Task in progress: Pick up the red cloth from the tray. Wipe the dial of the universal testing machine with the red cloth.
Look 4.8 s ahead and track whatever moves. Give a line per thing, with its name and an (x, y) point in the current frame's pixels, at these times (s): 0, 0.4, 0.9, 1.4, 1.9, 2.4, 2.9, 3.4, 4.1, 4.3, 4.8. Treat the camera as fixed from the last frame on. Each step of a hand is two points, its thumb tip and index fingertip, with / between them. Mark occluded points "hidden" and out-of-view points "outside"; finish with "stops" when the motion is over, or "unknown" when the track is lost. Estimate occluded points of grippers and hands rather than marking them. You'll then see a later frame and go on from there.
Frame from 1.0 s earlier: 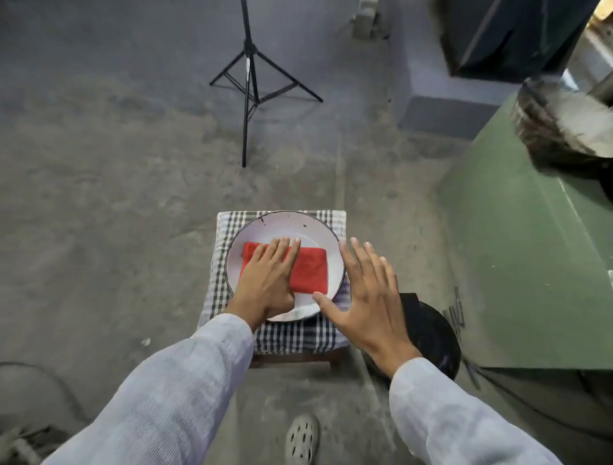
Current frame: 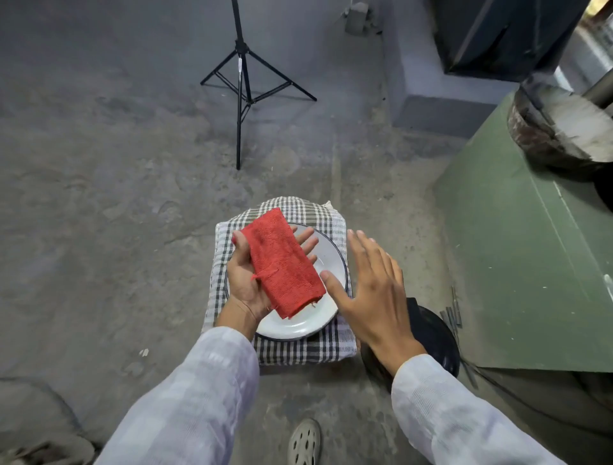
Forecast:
red cloth: (282, 263) (312, 210) outside hidden hidden hidden hidden hidden hidden hidden hidden
left hand: (252, 227)/(303, 233) (254, 155)/(343, 162) unknown
right hand: (326, 271)/(351, 231) (375, 208)/(428, 139) unknown

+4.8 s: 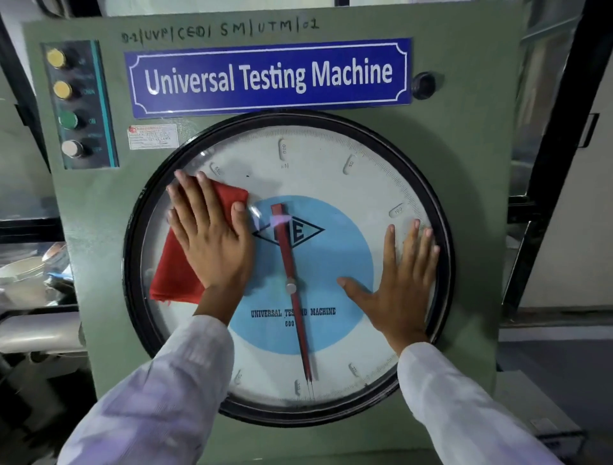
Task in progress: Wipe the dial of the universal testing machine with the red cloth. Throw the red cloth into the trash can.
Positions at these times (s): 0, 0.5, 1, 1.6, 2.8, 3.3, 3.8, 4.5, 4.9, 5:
red cloth: (196, 244) (358, 224) (162, 167) (363, 160) (6, 268) hidden hidden hidden hidden hidden
left hand: (232, 205)/(193, 178) (405, 235)/(419, 199) (215, 139)/(192, 95) (402, 175)/(394, 150) (23, 240)/(14, 169) unknown
right hand: (344, 270)/(401, 227) (349, 272)/(427, 256) (335, 243)/(381, 204) (340, 246)/(384, 214) (251, 262)/(301, 209) outside unknown

